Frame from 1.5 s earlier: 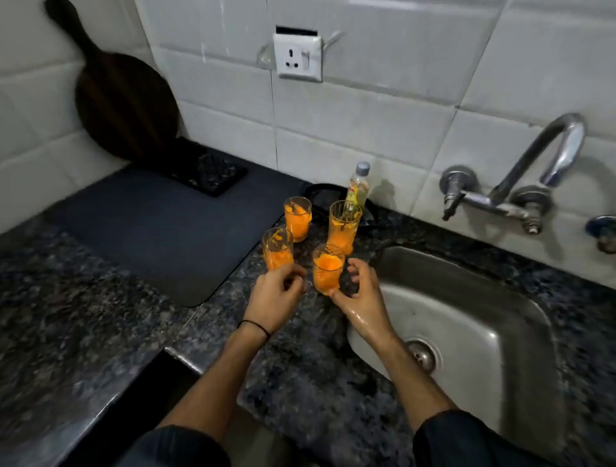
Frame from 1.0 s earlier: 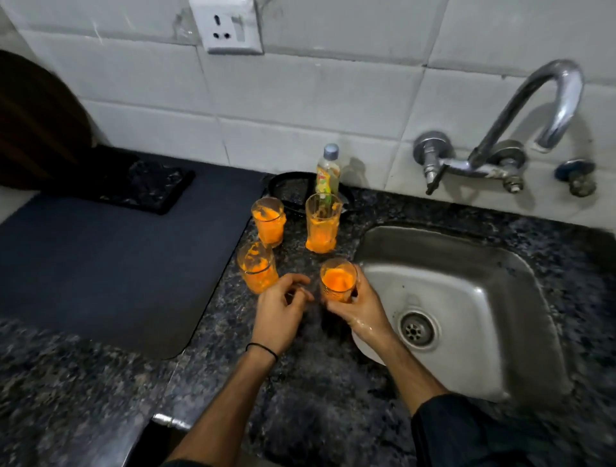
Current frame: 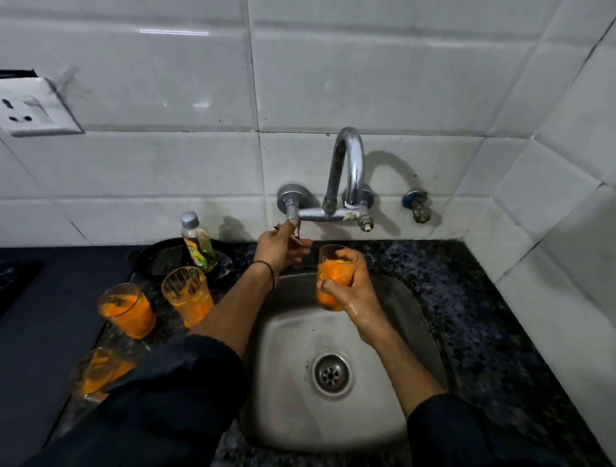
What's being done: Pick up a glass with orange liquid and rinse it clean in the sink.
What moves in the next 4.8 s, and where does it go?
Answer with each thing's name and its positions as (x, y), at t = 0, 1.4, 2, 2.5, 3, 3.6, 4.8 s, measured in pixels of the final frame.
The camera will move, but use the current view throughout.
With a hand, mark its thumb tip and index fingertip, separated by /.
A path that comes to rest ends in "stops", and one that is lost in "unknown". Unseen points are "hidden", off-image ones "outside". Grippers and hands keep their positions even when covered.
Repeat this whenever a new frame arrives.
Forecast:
small clear drinking glass: (334, 276) (338, 291) (314, 297) (325, 282) (331, 290) (330, 303) (332, 295)
left hand: (296, 221)/(303, 236) (341, 289)/(329, 264) (305, 277)/(310, 285) (318, 270)/(330, 278) (312, 281)/(329, 287) (318, 290)/(335, 303) (315, 294)/(332, 298)
right hand: (319, 284)/(336, 254) (353, 251)/(337, 270) (322, 310)/(320, 301) (318, 307)/(322, 290) (322, 308)/(314, 307) (342, 322)/(325, 317) (332, 307)/(327, 298)

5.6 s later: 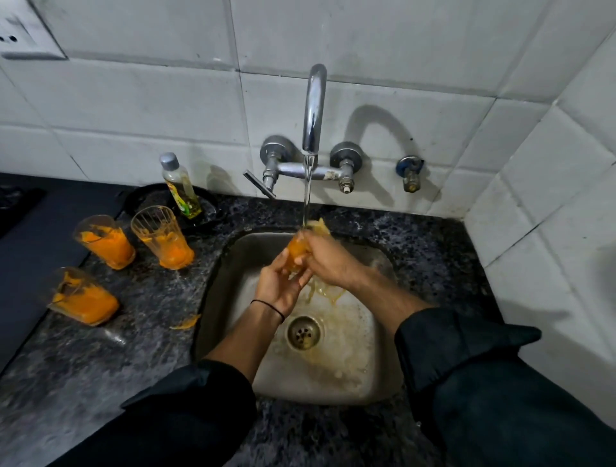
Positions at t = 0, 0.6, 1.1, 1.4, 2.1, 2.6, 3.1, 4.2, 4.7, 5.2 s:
small clear drinking glass: (303, 246) (294, 258) (298, 258) (296, 255) (296, 245) (294, 254) (296, 244) (301, 237) (292, 244) (296, 243)
left hand: (290, 254)/(301, 251) (281, 245)/(298, 256) (283, 246)/(297, 254) (285, 238)/(304, 257) (282, 229)/(293, 240) (281, 234)/(304, 245) (282, 229)/(306, 241) (297, 226)/(295, 218) (289, 236)/(305, 234) (288, 231)/(309, 227)
right hand: (297, 254)/(290, 248) (309, 275)/(292, 270) (304, 276)/(287, 264) (288, 275)/(282, 268) (284, 245)/(279, 239) (300, 270)/(291, 269) (301, 259)/(291, 259) (302, 226)/(303, 224) (299, 257)/(285, 246) (291, 242)/(292, 232)

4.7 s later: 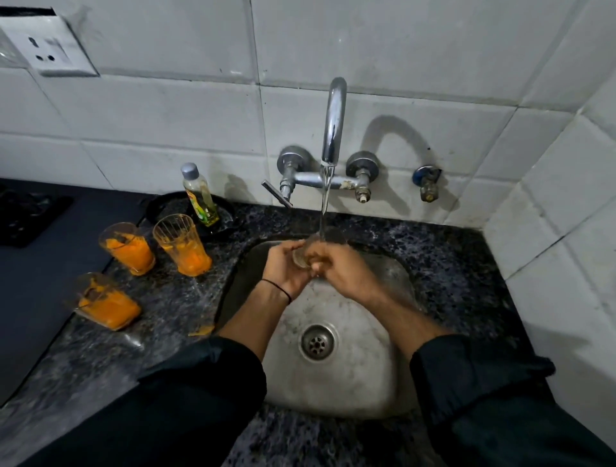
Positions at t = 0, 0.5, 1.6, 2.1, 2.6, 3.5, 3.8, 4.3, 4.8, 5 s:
small clear drinking glass: (308, 253) (313, 252) (317, 256) (314, 244) (317, 236) (292, 258) (308, 248) (315, 238) (309, 235) (309, 245)
left hand: (305, 245)/(321, 244) (304, 240)/(326, 236) (319, 274)/(321, 238) (324, 272)/(317, 258) (331, 260)/(324, 242) (305, 275)/(308, 272) (320, 260)/(308, 247) (323, 258)/(319, 252) (316, 262)/(312, 243) (295, 275)/(310, 261)
right hand: (316, 266)/(301, 255) (307, 251)/(308, 241) (312, 242)/(319, 246) (307, 240)/(308, 250) (317, 239)/(321, 245) (294, 251)/(301, 264) (299, 226)/(306, 247) (302, 227)/(308, 242) (300, 241)/(297, 242) (314, 269)/(299, 265)

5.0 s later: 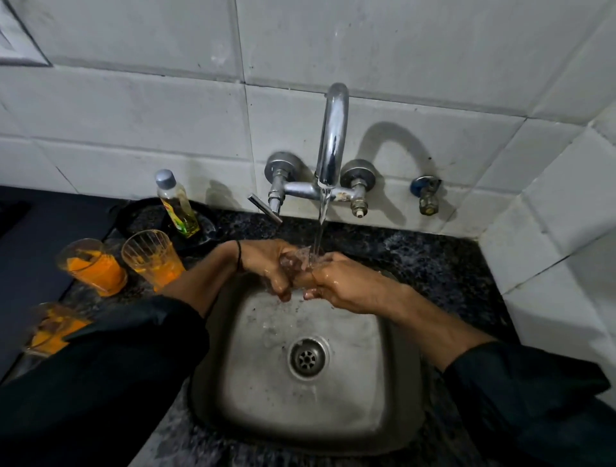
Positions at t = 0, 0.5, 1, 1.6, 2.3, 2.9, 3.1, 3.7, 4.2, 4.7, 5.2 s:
small clear drinking glass: (300, 265) (303, 276) (299, 280) (313, 272) (311, 255) (311, 274) (310, 277) (311, 295) (309, 284) stops
left hand: (285, 299)/(302, 283) (320, 290)/(321, 291) (311, 300)/(319, 290) (323, 292)/(307, 268) (332, 273)/(314, 240) (309, 251)/(316, 262) (305, 261)/(305, 249) (298, 264)/(321, 275) (298, 253)/(307, 248) (292, 264)/(304, 257) (303, 257)/(320, 255)
right hand: (307, 292)/(289, 288) (314, 225)/(319, 256) (302, 226)/(317, 257) (312, 230)/(316, 255) (320, 235)/(316, 240) (322, 254)/(310, 255) (315, 254)/(316, 248) (302, 258)/(307, 264) (307, 246)/(305, 255) (300, 250)/(303, 257) (313, 240)/(324, 249)

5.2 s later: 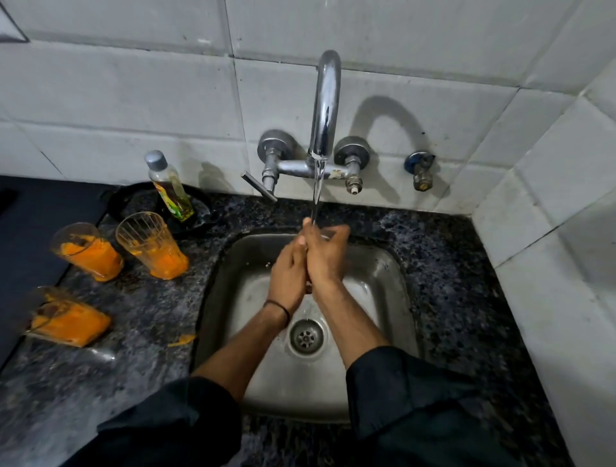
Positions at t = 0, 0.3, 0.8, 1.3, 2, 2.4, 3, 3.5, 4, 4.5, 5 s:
small clear drinking glass: (310, 258) (307, 255) (321, 250) (308, 255) (320, 254) (321, 249) (324, 258) (316, 247) (311, 249) (314, 264) (318, 235)
left hand: (300, 234)/(317, 232) (295, 249)/(301, 247) (315, 236)/(313, 242) (302, 239)/(308, 248) (332, 248)/(325, 259) (328, 232)/(324, 253) (331, 232)/(320, 252) (322, 225)/(320, 237) (315, 229)/(312, 239) (327, 228)/(312, 233) (302, 219)/(314, 216)
right hand: (309, 218)/(320, 227) (326, 223)/(321, 230) (353, 235)/(343, 238) (320, 242)/(314, 248) (333, 251)/(326, 254) (341, 237)/(331, 249) (333, 241)/(323, 256) (337, 234)/(332, 243) (321, 237)/(317, 244) (315, 248)/(295, 260) (315, 220)/(328, 227)

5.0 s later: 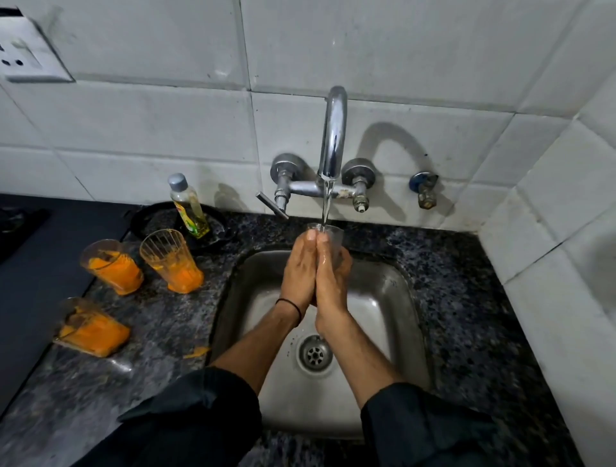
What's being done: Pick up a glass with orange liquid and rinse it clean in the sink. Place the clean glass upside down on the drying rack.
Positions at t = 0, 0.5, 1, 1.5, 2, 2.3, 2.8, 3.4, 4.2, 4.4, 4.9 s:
small clear drinking glass: (327, 250) (306, 277) (310, 249) (318, 258) (318, 295) (329, 298) (314, 299) (24, 188) outside outside outside
left hand: (312, 235)/(323, 233) (292, 249)/(301, 240) (289, 208)/(280, 201) (308, 246)/(312, 241) (338, 285)/(326, 265) (352, 289)/(331, 267) (265, 289)/(273, 285) outside outside outside outside
right hand: (324, 236)/(336, 243) (293, 259)/(304, 261) (308, 252)/(305, 254) (329, 242)/(320, 242) (336, 293)/(322, 284) (301, 313)/(314, 287) (286, 309)/(308, 280) (27, 169)/(34, 200) outside outside outside

